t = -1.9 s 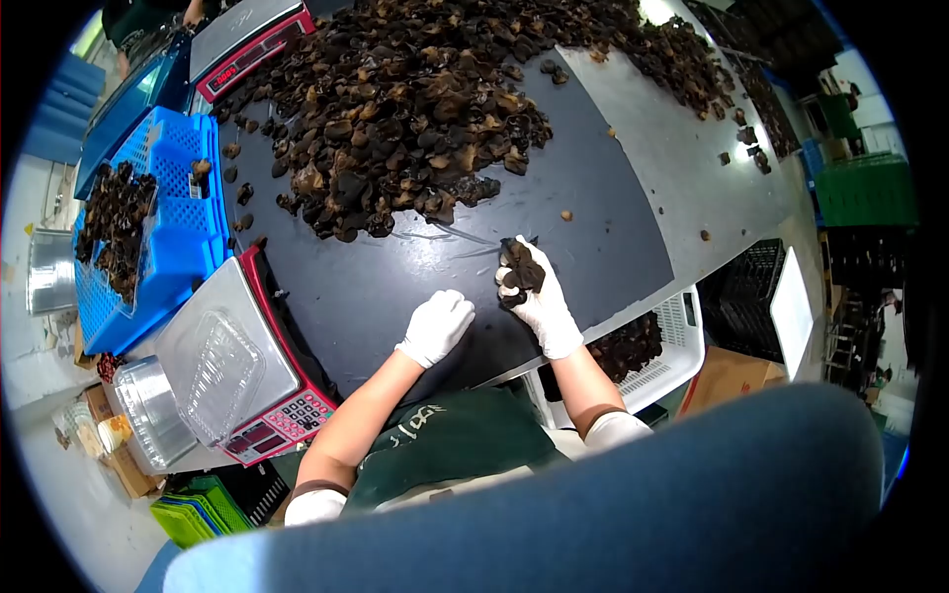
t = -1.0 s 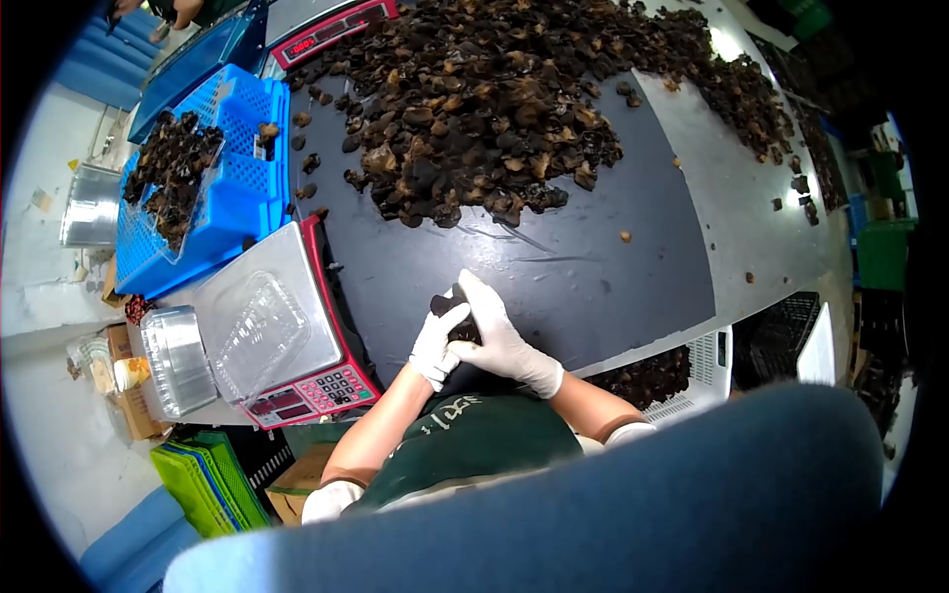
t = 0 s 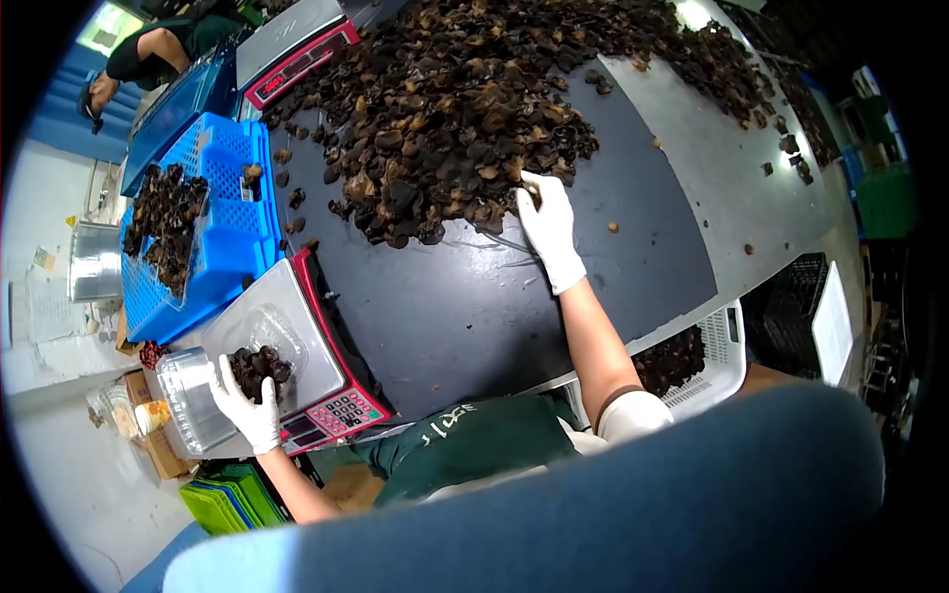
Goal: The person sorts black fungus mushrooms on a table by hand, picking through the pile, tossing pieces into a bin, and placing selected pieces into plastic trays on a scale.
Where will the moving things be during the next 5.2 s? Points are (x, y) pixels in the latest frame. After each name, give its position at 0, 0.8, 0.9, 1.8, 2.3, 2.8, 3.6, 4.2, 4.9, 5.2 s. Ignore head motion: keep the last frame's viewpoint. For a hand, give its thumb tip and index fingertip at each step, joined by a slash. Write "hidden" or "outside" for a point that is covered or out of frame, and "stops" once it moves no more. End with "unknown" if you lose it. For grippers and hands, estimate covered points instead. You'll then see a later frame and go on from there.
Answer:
handful of black fungus: hidden (439, 255) (427, 265) (423, 332) (423, 332) (423, 332) (435, 329) (442, 327) (442, 327) (435, 336)
left hand: (269, 375)/(222, 356) (424, 246)/(416, 219) (426, 281)/(421, 263) (416, 370)/(415, 360) (454, 398)/(452, 382) (455, 397)/(451, 378) (412, 345)/(384, 309) (414, 269)/(404, 242) (398, 278)/(406, 266) (405, 320)/(390, 292)
right hand: (521, 191)/(526, 174) (447, 256)/(447, 220) (448, 303)/(434, 273) (474, 323)/(468, 316) (484, 249)/(470, 241) (432, 341)/(423, 331) (478, 323)/(468, 292) (475, 236)/(469, 228) (462, 268)/(457, 248) (435, 345)/(415, 306)

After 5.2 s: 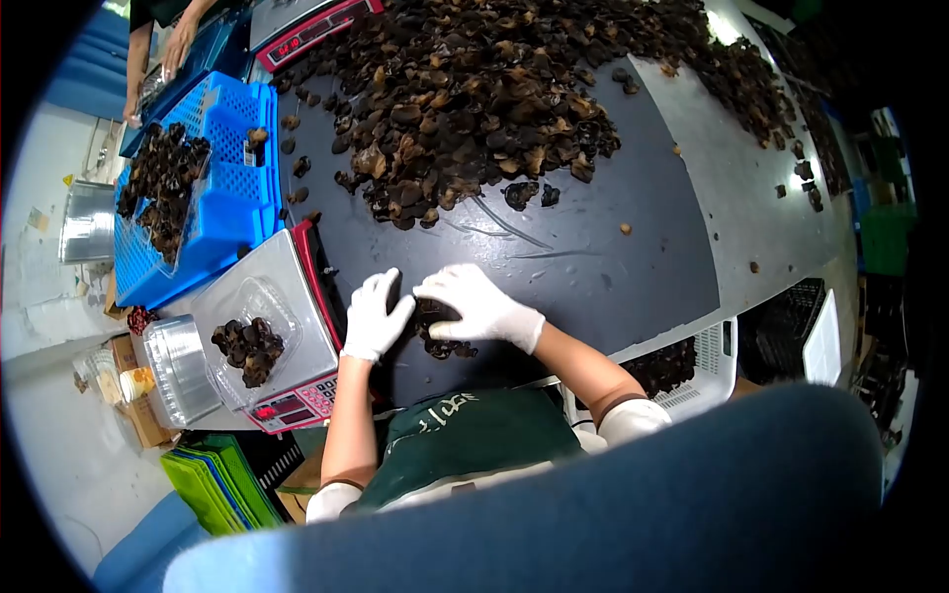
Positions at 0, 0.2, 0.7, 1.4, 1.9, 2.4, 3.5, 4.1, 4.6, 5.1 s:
handful of black fungus: (437, 323) (439, 337) (411, 300) (415, 312) (417, 311) (428, 306) (420, 322) (257, 322) (251, 337) (251, 337)
left hand: (406, 304)/(393, 273) (437, 368)/(418, 304) (395, 312)/(406, 277) (389, 311)/(420, 274) (391, 313)/(422, 275) (408, 315)/(428, 272) (406, 307)/(421, 292) (272, 335)/(251, 302) (392, 346)/(386, 306) (438, 272)/(435, 251)
right hand: (437, 333)/(419, 290) (467, 372)/(430, 320) (463, 250)/(443, 243) (490, 241)/(461, 236) (494, 241)/(464, 238) (487, 249)/(463, 244) (422, 352)/(414, 281) (473, 312)/(463, 282) (497, 298)/(493, 293) (517, 316)/(509, 306)

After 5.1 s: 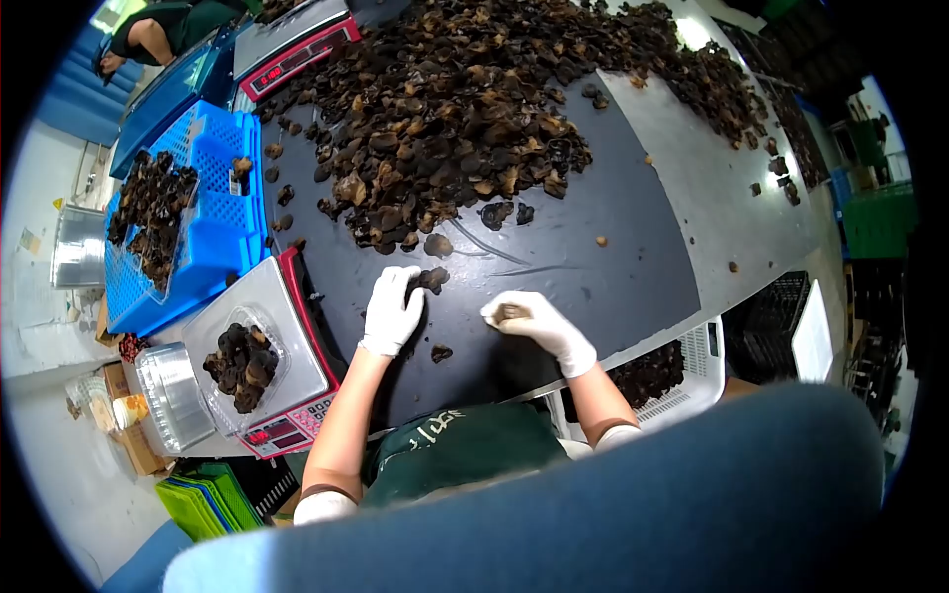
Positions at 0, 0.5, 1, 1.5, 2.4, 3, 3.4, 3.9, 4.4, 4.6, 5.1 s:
small bunch of black fungus: (426, 282) (395, 290) (375, 339) (403, 362) (400, 290) (385, 340) (325, 383) (231, 396) (234, 405) hidden hidden
small bunch of black fungus: hidden hidden hidden hidden (468, 231) (442, 312) (390, 347) (225, 389) (231, 348) hidden hidden
left hand: (419, 293)/(416, 274) (397, 294)/(393, 276) (384, 333)/(378, 329) (412, 364)/(406, 348) (403, 288)/(398, 279) (372, 324)/(381, 317) (310, 371)/(319, 365) (223, 394)/(219, 393) (228, 401)/(205, 390) (271, 404)/(209, 370) (267, 403)/(218, 363)
right hand: (497, 331)/(488, 322) (519, 229)/(524, 203) (459, 294)/(421, 278) (438, 366)/(427, 348) (461, 234)/(464, 220) (439, 298)/(415, 293) (374, 339)/(359, 330) (221, 387)/(194, 379) (228, 359)/(209, 328) (244, 395)/(210, 361) (234, 312)/(221, 289)

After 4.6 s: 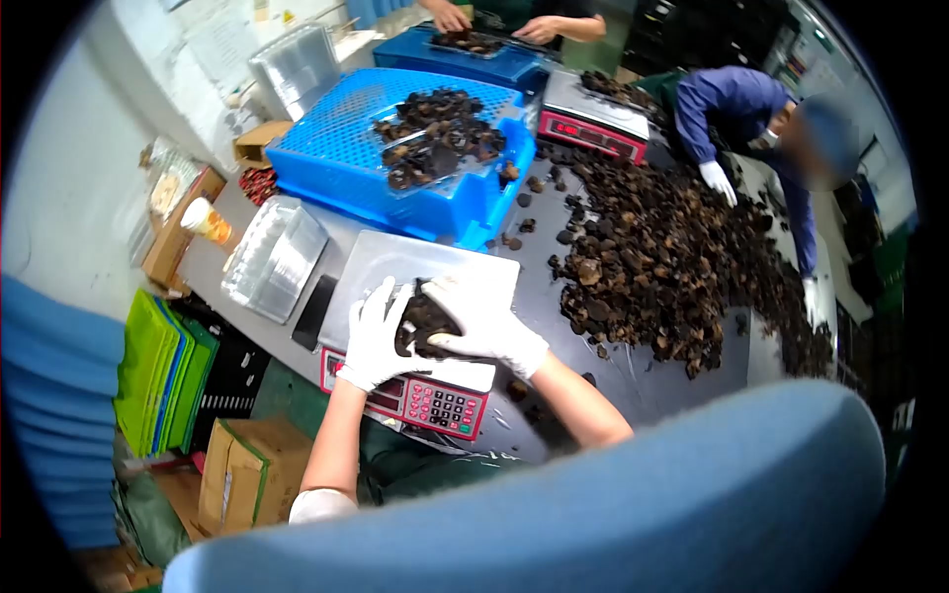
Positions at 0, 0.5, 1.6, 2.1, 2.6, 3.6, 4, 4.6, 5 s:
plastic tray filled with black fungus: (442, 156) (442, 156) (442, 156) (442, 156) (442, 156) (442, 156) (442, 156) (442, 158) (410, 123)
plastic tray filled with black fungus: (430, 114) (430, 114) (430, 114) (430, 114) (430, 114) (430, 114) (430, 114) (430, 114) (394, 94)
small bunch of black fungus: hidden hidden (572, 344) (414, 315) (404, 314) (404, 314) (404, 314) hidden hidden
left hand: (430, 364)/(406, 289) (428, 360)/(413, 292) (510, 391)/(526, 367) (315, 317)/(326, 296) (320, 320)/(325, 302) (307, 380)/(295, 364) (378, 332)/(368, 293) (377, 144)/(378, 135) (353, 122)/(350, 115)
right hand: (434, 339)/(429, 287) (510, 281)/(510, 255) (592, 329)/(573, 310) (409, 347)/(404, 309) (563, 339)/(560, 321) (575, 317)/(571, 306) (552, 285)/(560, 273) (455, 169)/(481, 157) (416, 126)/(450, 119)

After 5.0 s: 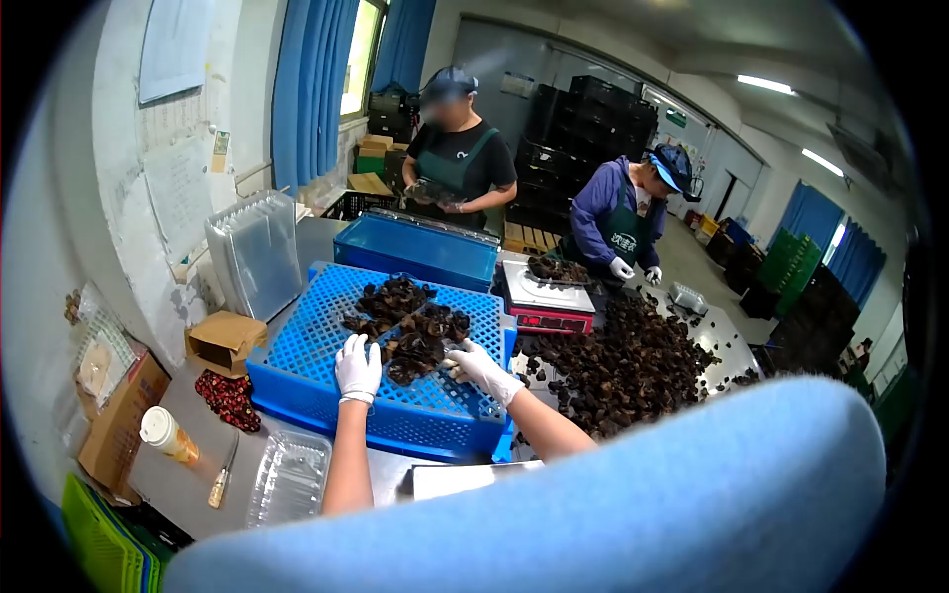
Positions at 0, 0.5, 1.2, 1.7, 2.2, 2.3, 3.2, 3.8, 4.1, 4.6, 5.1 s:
clear plastic tray: (529, 517) (529, 517) (522, 488) (448, 376) (447, 360) stops
clear plastic tray: (289, 479) (289, 479) (289, 479) (289, 479) (299, 495) (298, 494) (445, 509) (557, 499) stops
plastic tray filled with black fungus: (424, 344) (394, 329) stops
plastic tray filled with black fungus: (389, 305) (366, 292) (366, 292) (366, 292) (366, 292) (366, 292) (366, 292) hidden hidden hidden hidden
left hand: (375, 346)/(365, 335) (449, 508)/(439, 480) (474, 517)/(464, 493) (415, 420)/(393, 398) (321, 523)/(315, 525) (313, 522)/(307, 525) unknown
right hand: (447, 353)/(464, 338) (577, 443)/(572, 427) (599, 471)/(588, 469) (520, 353)/(514, 351) (612, 491)/(606, 486) (620, 519)/(615, 514) (700, 560)/(697, 556) (735, 573)/(737, 570) outside/(731, 591) outside outside

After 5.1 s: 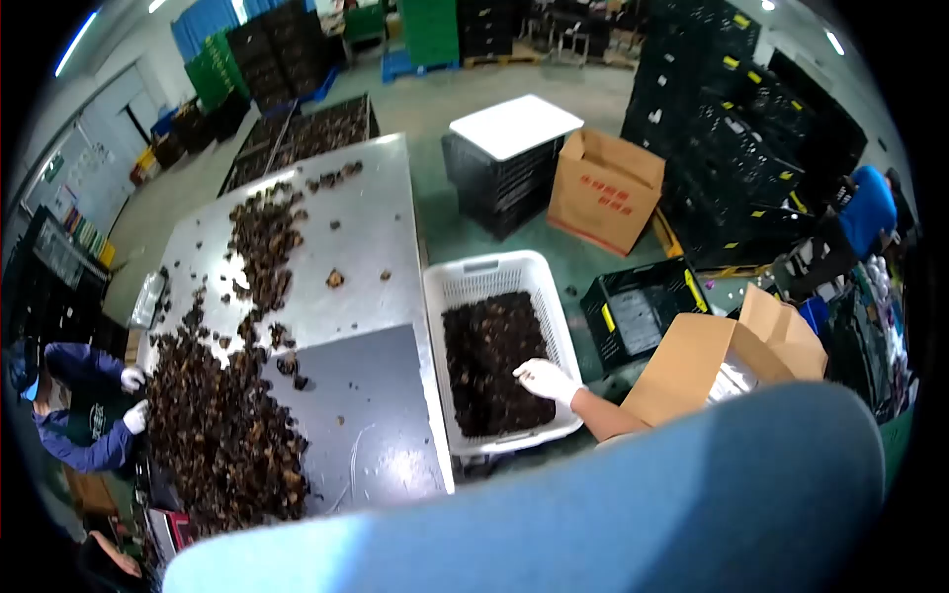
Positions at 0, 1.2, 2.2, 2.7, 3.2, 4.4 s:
heap of black fungus: hidden (259, 516) (244, 495) (255, 506) (297, 529) (321, 577)
left hand: (405, 496)/(386, 482) (413, 536)/(401, 530) (253, 557)/(251, 553) (276, 554)/(263, 558) (389, 547)/(370, 543) (438, 589)/outside
right hand: (521, 377)/(516, 375) (412, 385)/(412, 379) (221, 459)/(208, 449) (244, 476)/(228, 467) (392, 518)/(372, 531) (355, 540)/(354, 536)

